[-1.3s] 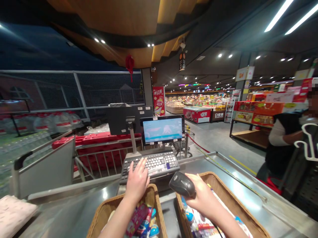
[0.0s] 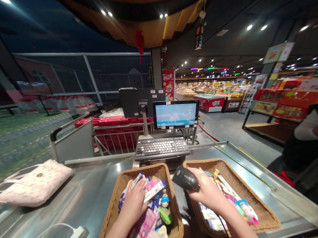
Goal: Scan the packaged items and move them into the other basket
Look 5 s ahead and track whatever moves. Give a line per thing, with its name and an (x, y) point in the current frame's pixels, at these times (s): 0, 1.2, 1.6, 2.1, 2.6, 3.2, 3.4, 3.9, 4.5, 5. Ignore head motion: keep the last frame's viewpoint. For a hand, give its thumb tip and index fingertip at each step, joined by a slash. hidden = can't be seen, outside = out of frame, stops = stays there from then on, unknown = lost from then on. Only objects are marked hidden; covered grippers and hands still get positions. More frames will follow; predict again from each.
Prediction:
black barcode scanner: (186, 178) (248, 169) (247, 164) (243, 161) (229, 151) (204, 154) (197, 157) (188, 163) (178, 169) (171, 179)
pink candy tube: hidden (207, 171) (207, 170) (202, 165) (189, 151) (173, 149) (168, 150) (157, 152) (147, 160) (143, 193)
left hand: (145, 201)/(147, 198) (218, 193)/(212, 177) (206, 178)/(206, 176) (194, 164)/(194, 165) (181, 152)/(182, 153) (163, 152)/(164, 151) (157, 153)/(159, 152) (148, 156)/(150, 155) (138, 165)/(140, 164) (132, 198)/(134, 198)
right hand: (193, 191)/(183, 179) (250, 179)/(241, 163) (249, 173)/(240, 158) (245, 168)/(238, 156) (232, 161)/(226, 148) (207, 164)/(200, 153) (202, 168)/(193, 156) (193, 174)/(184, 160) (185, 181)/(175, 168) (176, 190)/(168, 179)

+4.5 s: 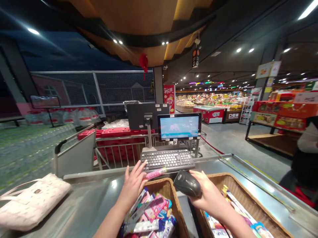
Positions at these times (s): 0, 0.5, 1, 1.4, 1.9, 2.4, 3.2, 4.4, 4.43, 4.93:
black barcode scanner: (187, 184) (180, 195) (196, 193) (241, 188) (253, 177) (252, 174) (238, 174) (188, 190) (187, 190) (181, 195)
pink candy tube: (154, 174) (149, 213) (150, 231) stops
blue gum pack: hidden hidden hidden hidden hidden hidden (204, 174) (165, 168) (164, 168) (157, 175)
left hand: (145, 179)/(147, 179) (138, 219)/(140, 218) (147, 223)/(150, 212) (191, 206)/(193, 198) (216, 213)/(214, 199) (219, 202)/(219, 196) (198, 175)/(199, 175) (158, 173)/(160, 172) (158, 173)/(159, 172) (150, 181)/(151, 180)
right hand: (195, 198)/(183, 183) (186, 208)/(177, 195) (201, 206)/(192, 188) (243, 200)/(235, 182) (256, 187)/(245, 171) (254, 183)/(244, 170) (242, 184)/(232, 169) (195, 205)/(182, 188) (194, 205)/(182, 189) (185, 211)/(175, 193)

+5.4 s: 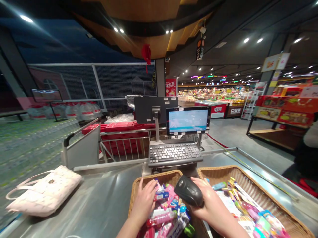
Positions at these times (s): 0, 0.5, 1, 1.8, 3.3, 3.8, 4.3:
black barcode scanner: (189, 191) (227, 185) (279, 184) (276, 169) (274, 169) (275, 169) (261, 165)
white and orange chocolate egg: hidden hidden hidden (245, 178) (247, 179) (259, 167) (254, 149)
left hand: (155, 199)/(159, 192) (169, 195)/(170, 193) (219, 195)/(215, 188) unknown
right hand: (195, 205)/(185, 188) (232, 198)/(221, 181) (279, 195)/(268, 176) (277, 177)/(266, 164) (275, 177)/(265, 164) (276, 177)/(265, 164) (266, 175)/(255, 161)

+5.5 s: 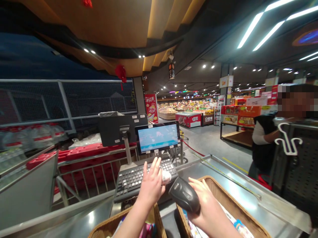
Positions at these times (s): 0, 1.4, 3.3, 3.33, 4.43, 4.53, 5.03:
black barcode scanner: (184, 194) (157, 226) (234, 182) (233, 182) (221, 182) (220, 182) (203, 179)
white and orange chocolate egg: (165, 177) outside hidden hidden hidden hidden (117, 227)
white and red chocolate box: hidden hidden (209, 220) (209, 220) (187, 176) (184, 174) (173, 165)
left hand: (164, 183)/(163, 172) outside/(121, 234) unknown
right hand: (195, 212)/(180, 191) outside/(153, 231) (236, 193)/(227, 178) (236, 193)/(227, 178) (225, 194)/(216, 177) (225, 195)/(215, 177) (209, 193)/(198, 178)

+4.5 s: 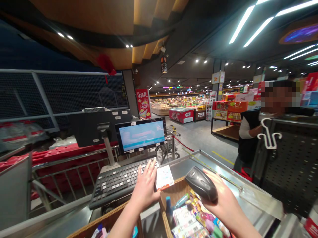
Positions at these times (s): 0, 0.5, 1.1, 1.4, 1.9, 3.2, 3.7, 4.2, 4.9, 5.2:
black barcode scanner: (201, 184) (183, 182) (160, 199) (151, 209) (131, 232) (208, 200) (218, 186) (216, 180) (219, 179) (216, 179)
white and red chocolate box: (164, 177) (150, 168) (125, 177) (111, 184) (93, 228) hidden hidden hidden hidden hidden
white and purple candy pack: (181, 216) (181, 216) (181, 216) (181, 216) (181, 216) (181, 216) (181, 216) (194, 213) (193, 200) (184, 177)
left hand: (160, 189)/(159, 170) (144, 179)/(144, 162) (119, 190)/(119, 171) (106, 199)/(105, 178) outside/(85, 219) (178, 230)/(178, 217) (187, 232)/(188, 217) (193, 222)/(190, 213) (184, 204)/(187, 201) (172, 181)/(174, 186)
right hand: (204, 198)/(197, 178) (188, 197)/(179, 181) (165, 216)/(156, 197) (159, 229)/(149, 208) outside/(126, 236) (210, 215)/(202, 189) (220, 198)/(214, 179) (217, 191)/(211, 175) (223, 190)/(215, 173) (217, 189)/(212, 172)

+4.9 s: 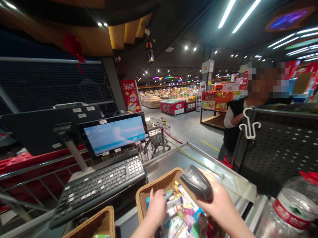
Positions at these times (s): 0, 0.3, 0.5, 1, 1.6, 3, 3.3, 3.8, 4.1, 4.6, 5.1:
black barcode scanner: (196, 182) (193, 183) (186, 184) (153, 186) (123, 210) outside outside (175, 202) (182, 191) (184, 182) (186, 187)
white and purple candy pack: (171, 204) (161, 182) (154, 178) (134, 173) (117, 179) outside hidden hidden hidden hidden hidden
white candy pack with barcode: hidden hidden hidden (163, 216) (163, 216) (163, 216) (163, 216) (163, 216) (163, 216) (172, 210) (169, 212)
left hand: (165, 205)/(168, 201) (148, 186)/(151, 191) (138, 183)/(141, 188) (113, 183)/(115, 188) (86, 197)/(91, 201) outside outside (166, 237)/(169, 227) outside/(182, 231) (171, 215)/(173, 213) (164, 211)/(166, 211)
right hand: (199, 195)/(192, 176) (193, 194)/(189, 175) (186, 197)/(183, 177) (156, 202)/(150, 184) (129, 231)/(120, 206) outside outside (175, 219)/(171, 193) (184, 204)/(178, 182) (186, 192)/(180, 174) (188, 201)/(183, 178)

